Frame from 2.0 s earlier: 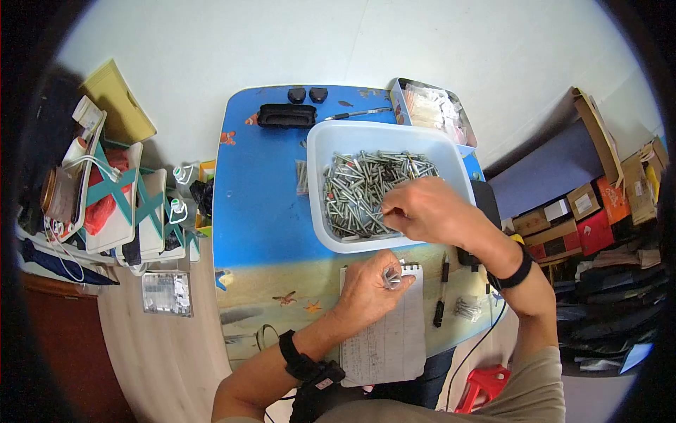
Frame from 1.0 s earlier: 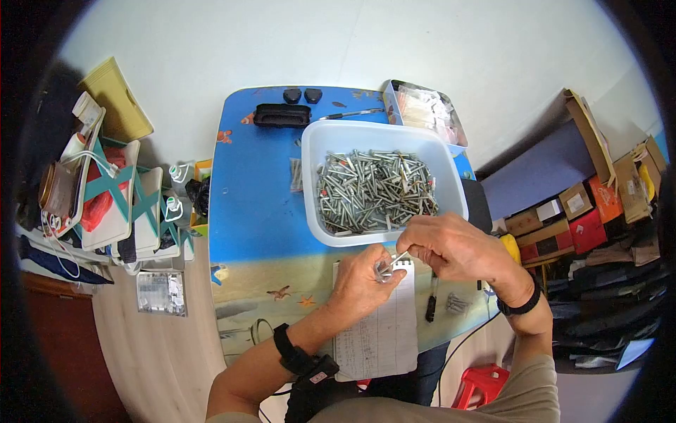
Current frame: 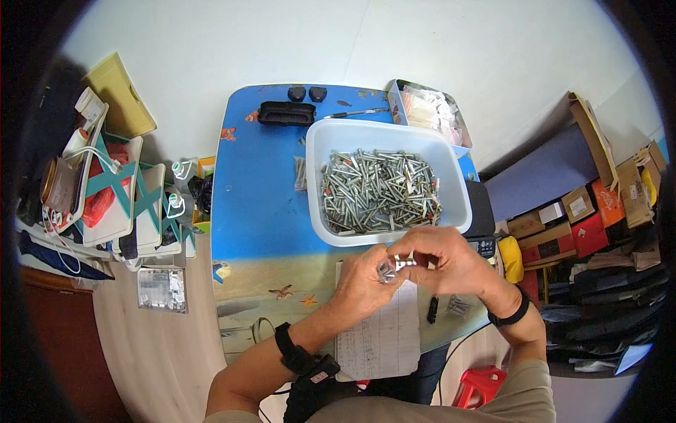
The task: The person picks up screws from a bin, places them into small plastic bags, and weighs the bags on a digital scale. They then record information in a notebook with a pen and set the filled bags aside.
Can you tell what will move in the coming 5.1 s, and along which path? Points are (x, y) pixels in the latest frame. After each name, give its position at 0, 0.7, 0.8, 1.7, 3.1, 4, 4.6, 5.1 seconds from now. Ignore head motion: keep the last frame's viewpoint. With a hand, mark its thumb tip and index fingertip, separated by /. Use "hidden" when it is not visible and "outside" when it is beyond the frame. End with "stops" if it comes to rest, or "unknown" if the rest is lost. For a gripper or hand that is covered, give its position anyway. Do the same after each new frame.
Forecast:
silver screw: hidden hidden hidden hidden hidden (406, 248) (403, 252) (401, 265)
left hand: (408, 270)/(391, 264) (405, 272)/(389, 269) (405, 272)/(389, 269) (402, 272)/(403, 256) (405, 272)/(389, 269) (405, 272)/(389, 266) stops
right hand: (403, 272)/(393, 259) (365, 211)/(368, 208) (381, 208)/(380, 204) (395, 270)/(388, 260) (379, 218)/(372, 216) (407, 262)/(396, 237) (408, 258)/(401, 243) (411, 275)/(399, 255)

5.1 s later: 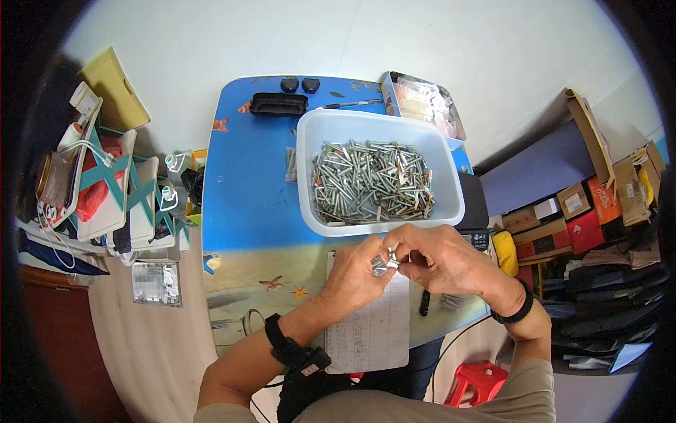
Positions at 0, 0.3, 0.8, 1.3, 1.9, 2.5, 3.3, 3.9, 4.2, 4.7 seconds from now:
small clear plastic bag of screws: (379, 265) (380, 267) (379, 266) (378, 264) (378, 268) (377, 265) (393, 281) (378, 275) (376, 276) (359, 270)
silver screw: (392, 256) (391, 261) (400, 275) (403, 270) hidden hidden hidden hidden hidden hidden
left hand: (394, 267)/(384, 255) (391, 267)/(384, 256) (391, 268)/(384, 260) (389, 270)/(382, 261) (388, 269)/(385, 257) (391, 269)/(391, 239) (386, 286)/(396, 280) (364, 271)/(375, 265) (362, 271)/(377, 272) (355, 265)/(365, 261)
right hand: (402, 266)/(389, 245) (402, 268)/(392, 256) (410, 258)/(406, 249) (417, 279)/(419, 273) (401, 272)/(406, 264) (389, 272)/(384, 265) (411, 295)/(407, 289) (401, 301)/(391, 260) (405, 224)/(392, 197) (347, 193)/(347, 190)

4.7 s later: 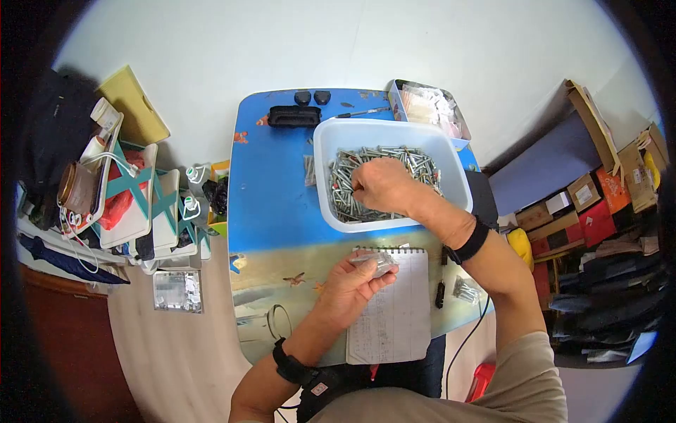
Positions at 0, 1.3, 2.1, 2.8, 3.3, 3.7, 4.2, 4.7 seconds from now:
left hand: (371, 258)/(381, 255) (377, 261)/(382, 246) (376, 260)/(387, 249) (374, 255)/(392, 254) (377, 259)/(388, 259) (366, 252)/(376, 249) (365, 251)/(374, 248) (360, 249)/(368, 244)
right hand: (361, 195)/(362, 192) (414, 257)/(415, 253) (407, 259)/(405, 257) (400, 270)/(400, 254) (397, 266)/(399, 262) (383, 185)/(375, 177) (391, 199)/(388, 193) (412, 201)/(406, 194)

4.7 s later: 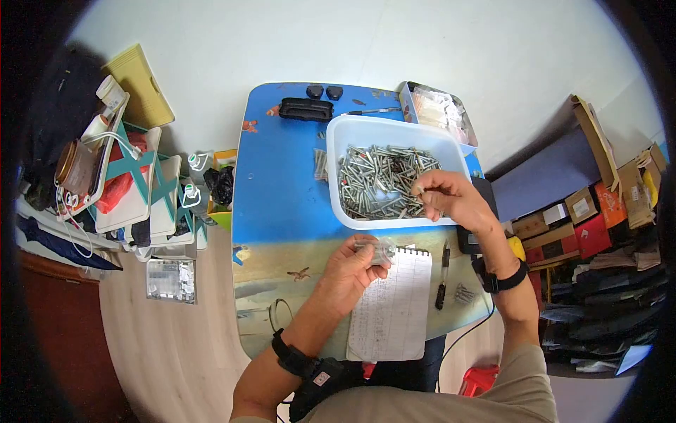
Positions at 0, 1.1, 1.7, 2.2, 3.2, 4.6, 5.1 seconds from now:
small clear plastic bag of screws: (378, 252) (379, 249) (389, 259) (391, 262) (385, 258) (382, 248) (380, 255)
silver screw: (419, 198) (391, 243) hidden hidden hidden hidden hidden
left hand: (369, 247)/(376, 241) (374, 252)/(381, 236) (387, 262)/(395, 248) (379, 255)/(397, 253) (373, 248)/(389, 251) (368, 242)/(387, 238) (377, 249)/(388, 241)
right hand: (422, 202)/(417, 194) (398, 246)/(392, 240) (406, 258)/(406, 255) (403, 249)/(407, 248) (371, 206)/(359, 200) (401, 241)/(399, 237) (391, 256)/(403, 252)

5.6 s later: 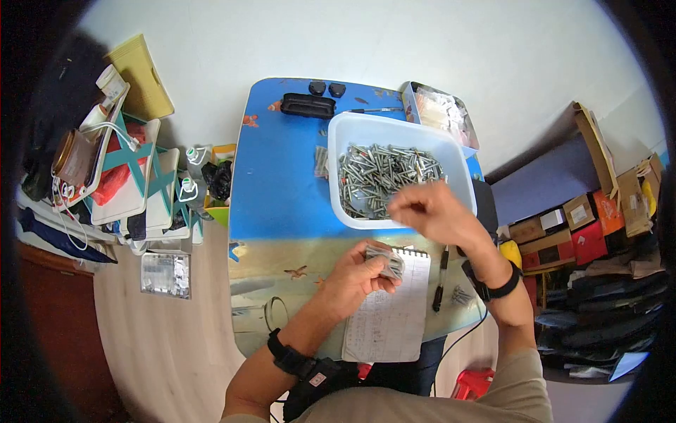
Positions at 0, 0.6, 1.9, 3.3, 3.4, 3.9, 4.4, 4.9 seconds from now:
small clear plastic bag of screws: (386, 262) (378, 250) (382, 250) (385, 261) (390, 262) (392, 271) (387, 262) (384, 259)
silver screw: hidden (387, 192) (397, 246) hidden hidden hidden hidden hidden
silver screw: hidden hidden hidden hidden hidden hidden (391, 197) (415, 198)
left hand: (382, 259)/(391, 250) (368, 242)/(380, 238) (375, 251)/(385, 238) (387, 262)/(394, 248) (389, 262)/(396, 252) (387, 261)/(397, 260) (383, 255)/(391, 251) (385, 259)/(388, 250)
right hand: (395, 218)/(397, 215) (397, 195)/(398, 190) (402, 248)/(405, 246) (395, 262)/(399, 257) (397, 259)/(402, 255) (403, 267)/(408, 266) (405, 200)/(397, 193) (426, 203)/(427, 197)

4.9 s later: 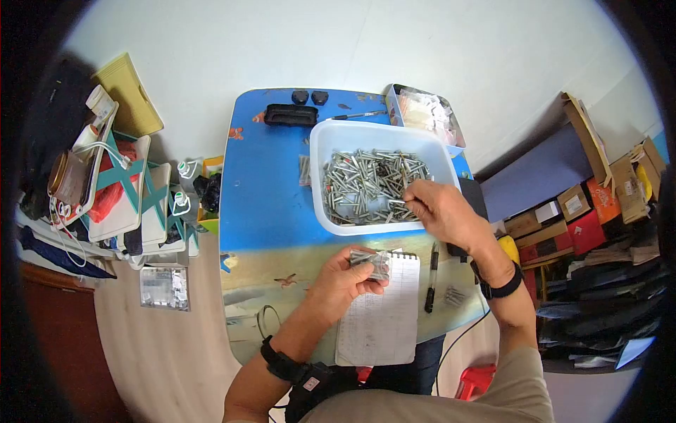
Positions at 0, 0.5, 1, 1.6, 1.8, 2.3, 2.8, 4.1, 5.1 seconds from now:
small clear plastic bag of screws: (371, 263) (368, 261) (368, 257) (372, 261) (373, 263) (377, 268) (408, 318) (400, 381) (347, 360)
silver screw: (398, 201) (400, 243) (396, 247) hidden hidden hidden hidden hidden hidden
left hand: (371, 264)/(375, 255) (367, 261)/(372, 250) (368, 262)/(372, 245) (375, 270)/(376, 249) (376, 274)/(378, 251) (377, 269)/(386, 258) (406, 325)/(411, 306) (410, 388)/(414, 384) (363, 360)/(364, 355)
right hand: (410, 206)/(410, 200) (415, 248)/(416, 245) (410, 255)/(413, 255) (395, 264)/(392, 259) (388, 267)/(391, 258) (394, 270)/(393, 253) (425, 312)/(424, 307) (471, 335)/(472, 317) (467, 307)/(472, 290)

